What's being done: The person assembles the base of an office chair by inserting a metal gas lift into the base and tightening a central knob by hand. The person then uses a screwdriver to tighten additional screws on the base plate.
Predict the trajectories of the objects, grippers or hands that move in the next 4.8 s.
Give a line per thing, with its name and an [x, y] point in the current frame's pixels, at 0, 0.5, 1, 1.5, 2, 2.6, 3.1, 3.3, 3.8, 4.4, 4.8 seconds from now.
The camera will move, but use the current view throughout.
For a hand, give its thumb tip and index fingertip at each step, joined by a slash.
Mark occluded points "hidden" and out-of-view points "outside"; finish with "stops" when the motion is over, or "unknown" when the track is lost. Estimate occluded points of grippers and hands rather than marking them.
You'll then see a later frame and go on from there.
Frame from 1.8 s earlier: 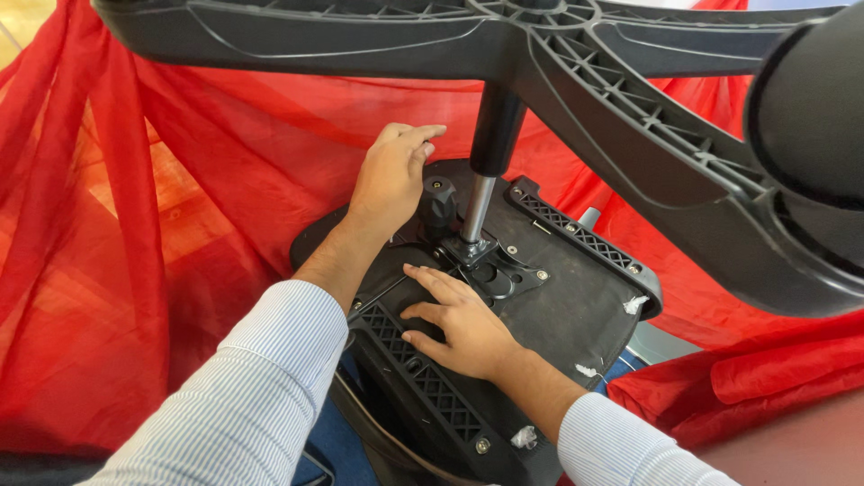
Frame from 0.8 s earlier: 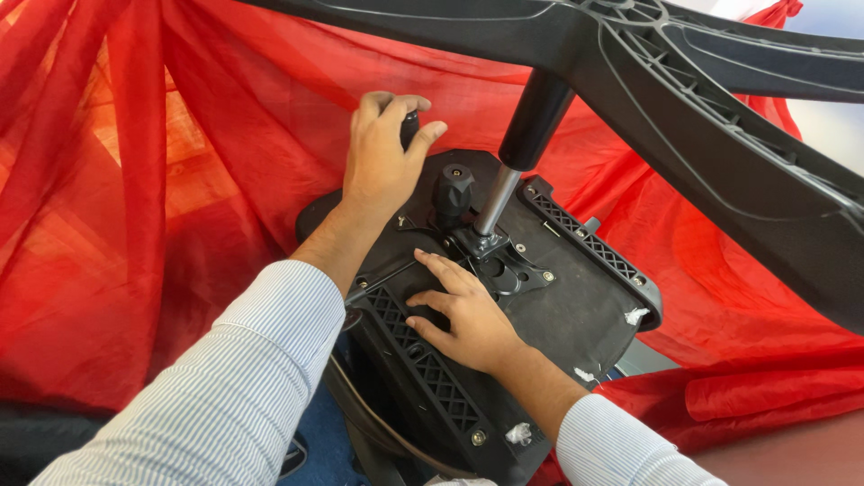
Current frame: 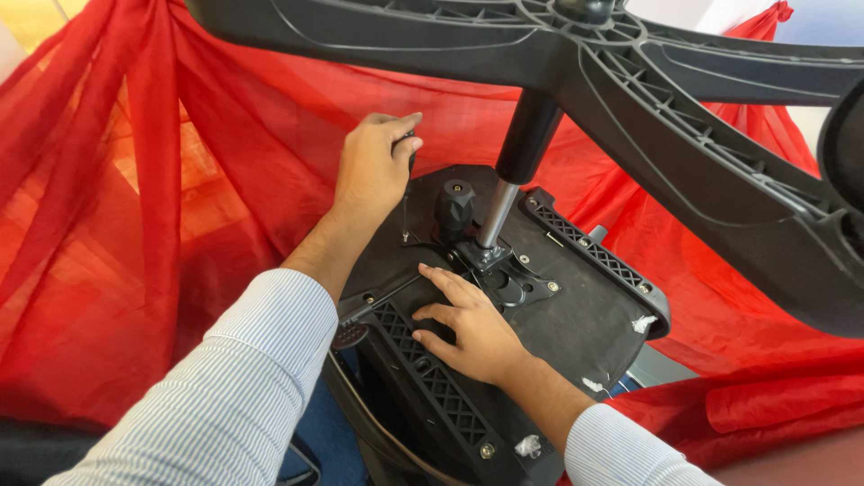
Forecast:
black-handled screwdriver: [409, 165] [395, 179] [402, 161] [396, 182] [407, 170] [425, 169] [407, 182] [404, 167] [411, 165] [416, 160] [406, 167]
left hand: [415, 138]/[417, 113] [405, 143]/[399, 122] [423, 150]/[417, 129] [405, 161]/[388, 134] [402, 161]/[411, 139] [426, 159]/[440, 131] [420, 155]/[417, 131] [404, 141]/[414, 113] [412, 142]/[425, 114] [417, 144]/[426, 112] [404, 143]/[416, 117]

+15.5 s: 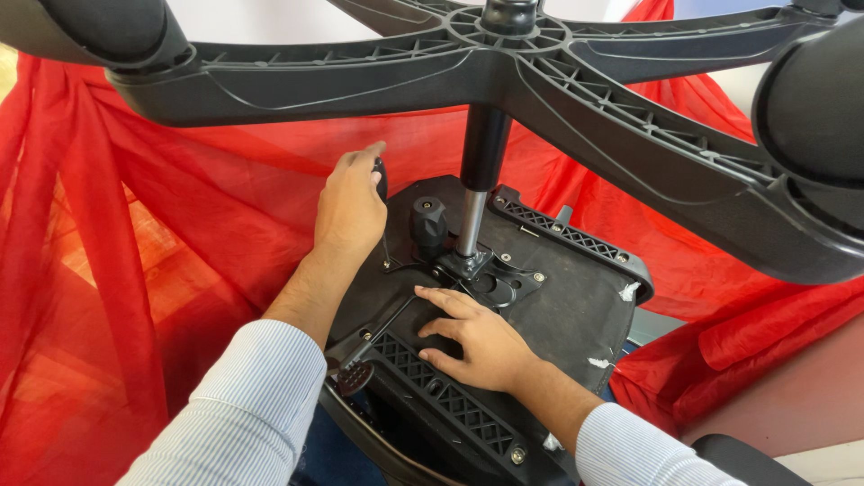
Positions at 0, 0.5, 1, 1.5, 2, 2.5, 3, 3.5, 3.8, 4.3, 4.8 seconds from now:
black-handled screwdriver: [382, 186] [384, 183] [381, 185] [378, 188] [390, 181] [389, 180] [378, 183] [365, 190] [363, 189] [373, 196] [380, 190]
left hand: [373, 175]/[381, 143] [410, 182]/[388, 160] [404, 182]/[383, 156] [405, 180]/[385, 153] [392, 180]/[395, 149] [392, 171]/[391, 148] [397, 181]/[384, 165] [378, 180]/[369, 162] [375, 185]/[374, 164] [394, 190]/[376, 164] [379, 190]/[385, 160]
right hand: [427, 358]/[425, 339] [427, 358]/[425, 339] [427, 358]/[427, 340] [425, 356]/[425, 339] [425, 358]/[425, 340] [428, 359]/[426, 339] [428, 355]/[425, 285] [442, 313]/[468, 251] [441, 313]/[462, 256] [442, 311]/[467, 253] [436, 315]/[460, 251]

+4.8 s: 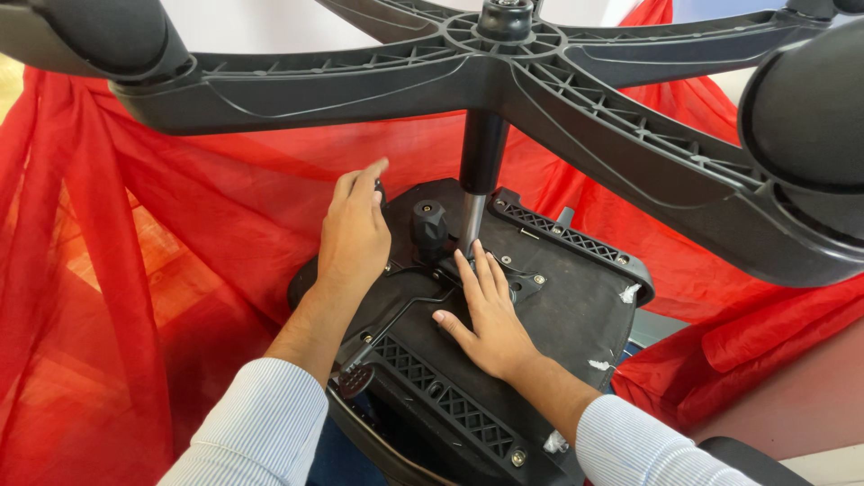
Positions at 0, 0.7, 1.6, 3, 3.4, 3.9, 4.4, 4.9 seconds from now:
black-handled screwdriver: [379, 193] [395, 204] [380, 208] [368, 204] [369, 205] [366, 197] [376, 196] [384, 220]
left hand: [378, 193]/[384, 163] [402, 208]/[401, 190] [399, 201]/[390, 185] [386, 205]/[382, 175] [389, 207]/[376, 172] [377, 191]/[376, 169] [378, 193]/[381, 164] [384, 194]/[385, 165]

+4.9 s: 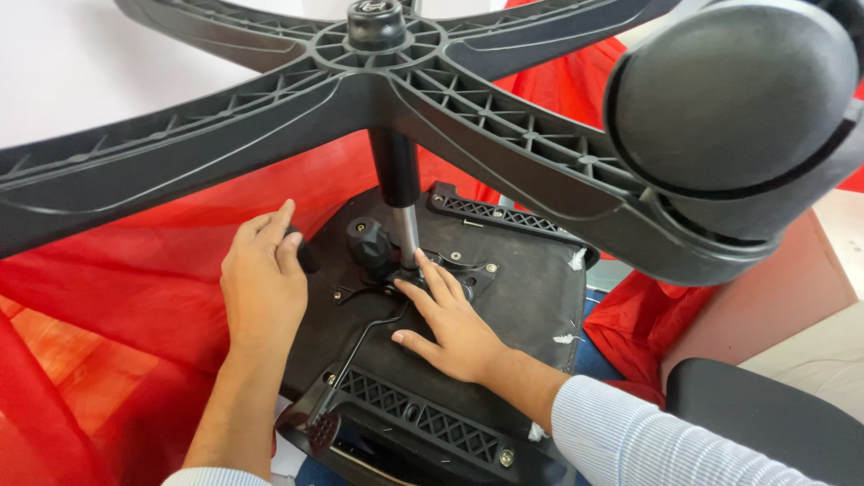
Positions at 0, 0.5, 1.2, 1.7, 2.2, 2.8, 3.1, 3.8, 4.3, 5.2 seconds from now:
black-handled screwdriver: [305, 258] [303, 258] [298, 255] [309, 252] [305, 253] [303, 262] [303, 260] [288, 250] [293, 260] [322, 243]
left hand: [296, 231]/[289, 199] [286, 231]/[277, 190] [289, 234]/[268, 212] [304, 221]/[295, 203] [289, 225]/[290, 196] [283, 229]/[275, 196] [315, 247]/[285, 218] [295, 228]/[259, 200] [305, 238]/[269, 211] [330, 229]/[321, 202]

